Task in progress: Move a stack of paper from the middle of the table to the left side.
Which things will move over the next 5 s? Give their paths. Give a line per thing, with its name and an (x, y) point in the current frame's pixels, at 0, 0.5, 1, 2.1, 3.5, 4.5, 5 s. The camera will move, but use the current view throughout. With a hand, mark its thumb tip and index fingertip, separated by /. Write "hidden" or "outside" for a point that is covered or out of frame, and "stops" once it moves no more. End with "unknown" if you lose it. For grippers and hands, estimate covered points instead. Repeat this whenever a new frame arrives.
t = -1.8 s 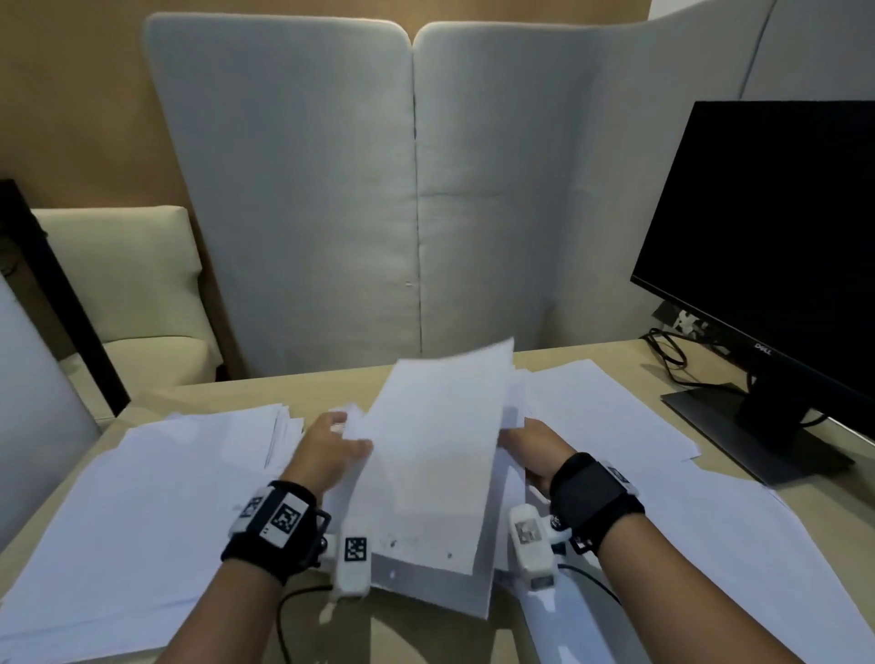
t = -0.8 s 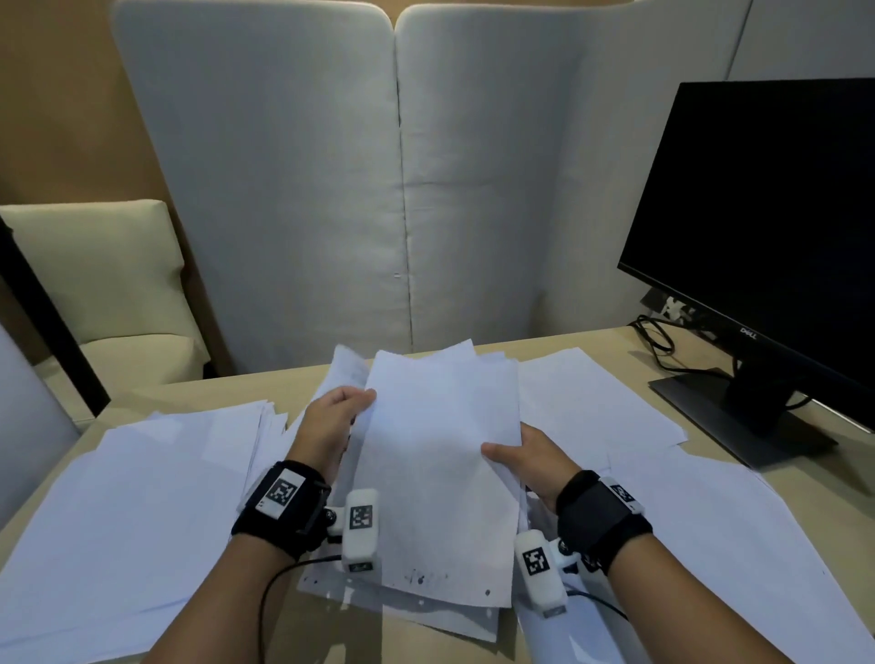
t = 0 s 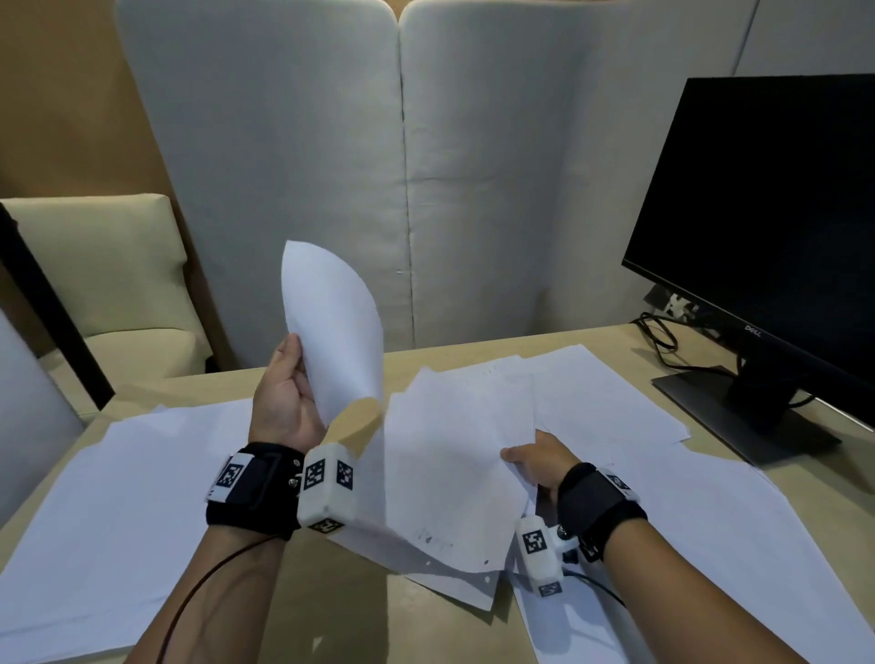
stack of white paper: (448, 476) (445, 516) (439, 553) (360, 432) (194, 504) (188, 497) (188, 497)
single white paper sheet: (335, 329) (431, 461) (448, 380) hidden hidden hidden hidden
stack of white paper: (599, 400) (599, 400) (599, 400) (599, 400) (599, 400) (599, 400) (546, 420)
left hand: (295, 336)/(313, 327) (364, 435)/(385, 416) (368, 396)/(386, 390) (303, 413)/(304, 399) (193, 496)/(141, 479) (492, 447)/(467, 430) (487, 426)/(459, 425)
right hand: (501, 455)/(499, 447) (496, 451)/(497, 449) (495, 455)/(494, 455) (426, 383)/(417, 378) (361, 446)/(363, 463) (574, 448)/(586, 452) (577, 424)/(590, 431)

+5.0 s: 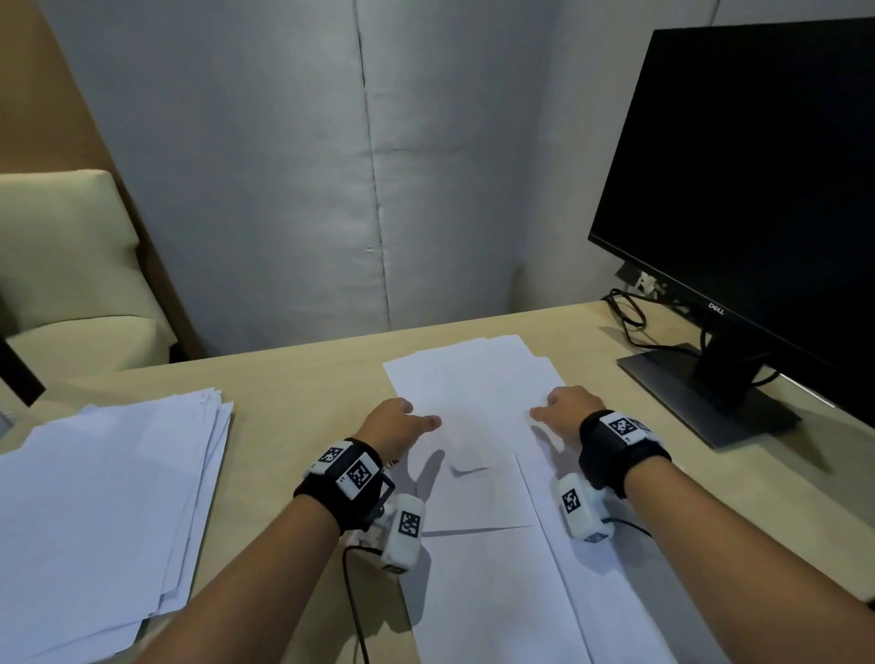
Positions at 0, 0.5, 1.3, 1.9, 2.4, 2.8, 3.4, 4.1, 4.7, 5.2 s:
stack of white paper: (481, 418) (442, 411) (377, 352) (309, 351) (155, 410) (83, 527) (52, 545) stops
stack of hole-punched white paper: hidden hidden hidden hidden hidden (460, 533) (460, 533) (482, 597) (455, 572) (440, 566)
left hand: (439, 417)/(413, 415) (416, 409)/(401, 421) (349, 365)/(339, 344) (267, 357)/(260, 342) (100, 418)/(104, 406) (2, 525)/outside (13, 478)/(10, 453) (401, 529)/(387, 468) (391, 488)/(373, 440) (403, 463)/(405, 432)
right hand: (534, 411)/(548, 417) (480, 427)/(482, 437) (448, 349)/(448, 366) (392, 356)/(383, 342) (278, 401)/(264, 391) (200, 492)/(192, 475) (205, 459)/(233, 463) (502, 460)/(511, 440) (472, 490)/(486, 452) (422, 457)/(432, 425)

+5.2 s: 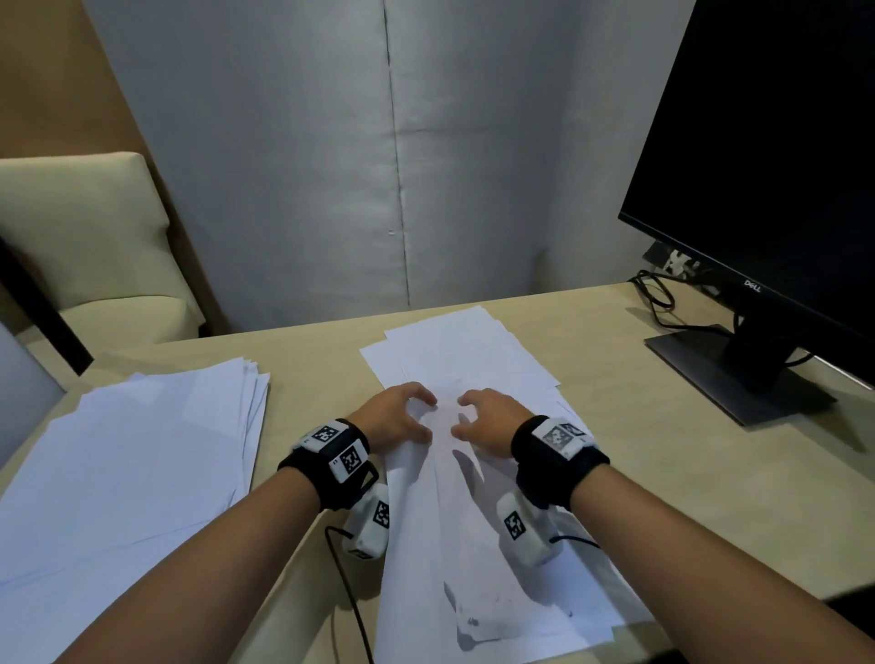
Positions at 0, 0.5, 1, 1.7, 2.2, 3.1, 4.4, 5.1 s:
stack of hole-punched white paper: (479, 520) (458, 479) (471, 477) (455, 399) (410, 402) (158, 472) (139, 478) (139, 478)
thin stack of white paper: (458, 353) (458, 353) (458, 353) (458, 353) (458, 353) (458, 353) (472, 398) (464, 376)
left hand: (434, 432)/(435, 403) (434, 377)/(439, 343) (410, 332)/(414, 343) (405, 348)/(407, 351) (363, 376)/(354, 361) (94, 470)/(63, 414) (431, 370)/(410, 380) (423, 388)/(424, 379)
right hand: (453, 427)/(462, 398) (523, 387)/(533, 369) (523, 373)/(527, 355) (508, 375)/(506, 360) (456, 365)/(456, 369) (400, 408)/(413, 419) (523, 413)/(534, 401) (520, 388)/(542, 375)

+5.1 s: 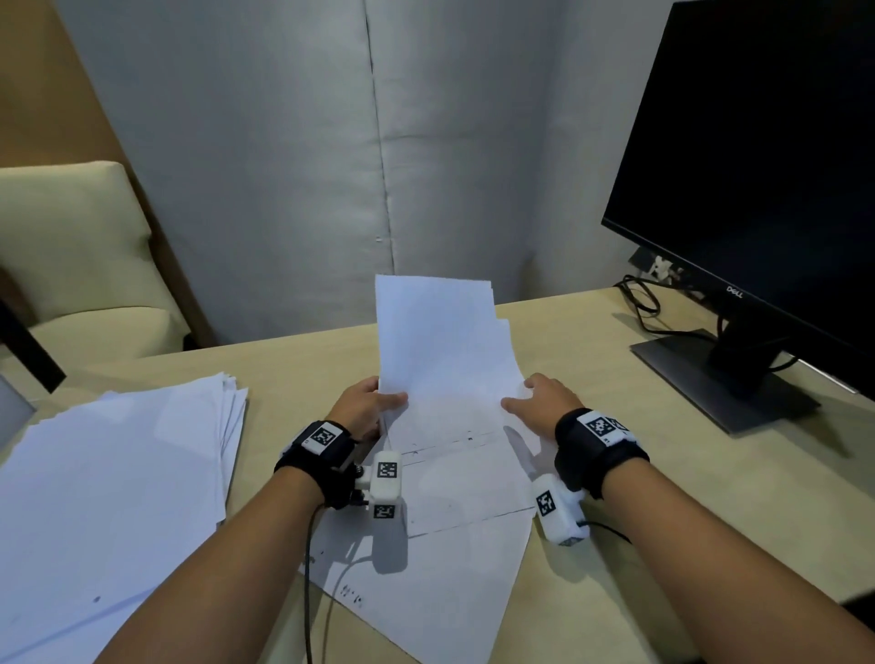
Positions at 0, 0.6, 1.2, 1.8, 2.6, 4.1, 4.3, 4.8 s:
thin stack of white paper: (444, 390) (449, 410) (492, 374) (405, 360) (265, 395) (109, 501) stops
few white sheets with handwriting: (437, 589) (437, 589) (437, 589) (437, 589) (437, 589) (437, 589) (437, 589) (437, 474)
left hand: (405, 401)/(406, 391) (397, 410)/(405, 396) (399, 368)/(385, 368) (344, 356)/(346, 349) (162, 408)/(160, 393) (268, 445)/(261, 427) (367, 472)/(342, 441) (380, 452)/(367, 443)
right hand: (504, 399)/(526, 384) (493, 393)/(514, 384) (549, 363)/(537, 350) (467, 356)/(455, 355) (322, 399)/(304, 370) (425, 385)/(431, 395) (480, 408)/(496, 398) (505, 411)/(517, 405)

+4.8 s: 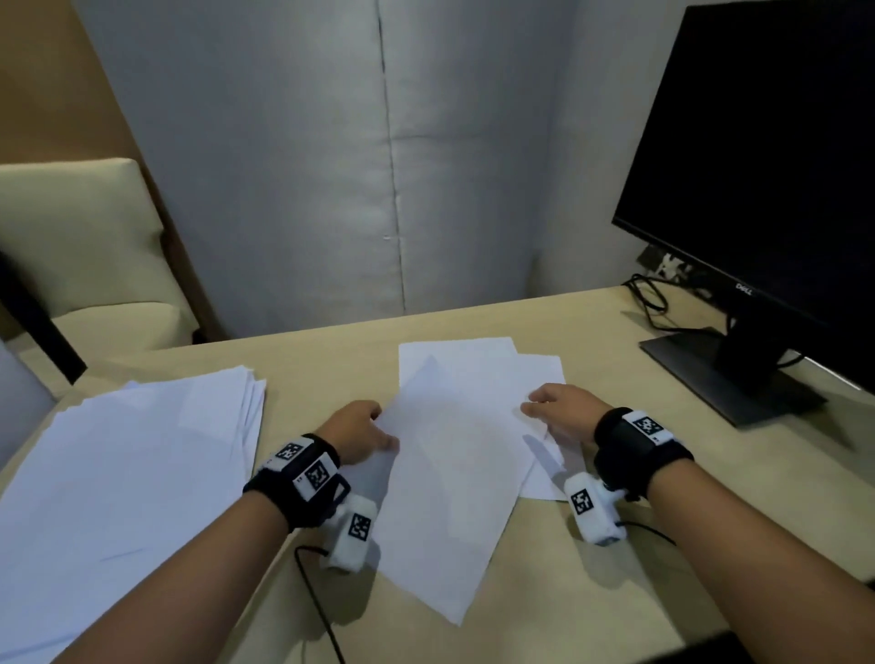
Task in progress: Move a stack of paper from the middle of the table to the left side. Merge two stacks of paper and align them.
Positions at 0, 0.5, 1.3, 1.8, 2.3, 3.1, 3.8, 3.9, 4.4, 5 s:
few white sheets with handwriting: (458, 459) (519, 410) (530, 410) (519, 414) (414, 429) (66, 491) outside outside (25, 515) (24, 520)
thick pile of white paper: (130, 507) (130, 507) (130, 507) (130, 507) (130, 507) (130, 507) (182, 512) (185, 508) (199, 502) (216, 501)
left hand: (398, 441)/(385, 433) (438, 392)/(415, 401) (453, 389)/(432, 396) (443, 394)/(421, 373) (378, 376)/(378, 343) (133, 437)/(116, 411) (26, 508)/outside (41, 495)/outside (69, 476)/(38, 488) (91, 476)/(74, 480)
right hand: (519, 403)/(530, 398) (541, 397)/(555, 413) (531, 416)/(538, 409) (528, 416)/(544, 396) (508, 379)/(496, 376) (274, 421)/(262, 416) (220, 438)/(236, 439) (214, 434)/(233, 434) (218, 426)/(254, 419) (232, 421)/(274, 392)

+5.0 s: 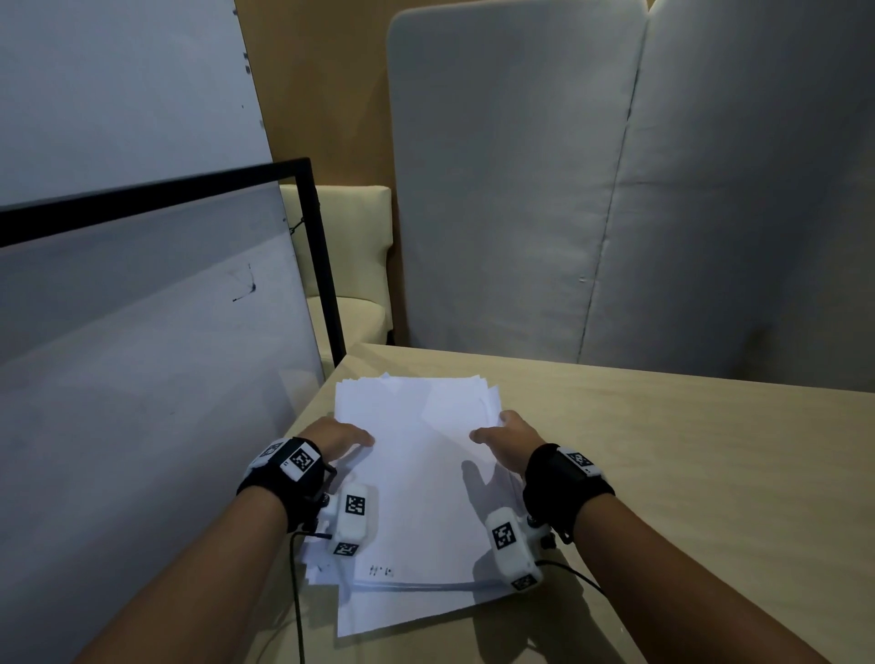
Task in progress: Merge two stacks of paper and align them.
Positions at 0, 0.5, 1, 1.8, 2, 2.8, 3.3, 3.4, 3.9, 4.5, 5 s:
thick pile of white paper: (418, 493) (423, 489) (423, 490) (441, 444) (457, 428) (513, 308) (549, 336) (552, 352) (543, 351) (540, 359) (558, 372)
left hand: (373, 443)/(355, 441) (379, 430)/(364, 429) (373, 427)/(360, 434) (382, 406)/(379, 380) (392, 393)/(388, 368) (451, 334)/(444, 315) (496, 339)/(485, 323) (506, 348)/(489, 326) (510, 334)/(491, 317) (506, 340)/(489, 320) (521, 348)/(491, 326)
right hand: (477, 432)/(506, 414) (478, 429)/(506, 416) (481, 429)/(508, 419) (497, 404)/(493, 396) (517, 395)/(511, 384) (605, 341)/(592, 343) (640, 354)/(640, 341) (642, 367)/(647, 350) (637, 368)/(635, 354) (640, 367)/(641, 346) (661, 377)/(663, 359)

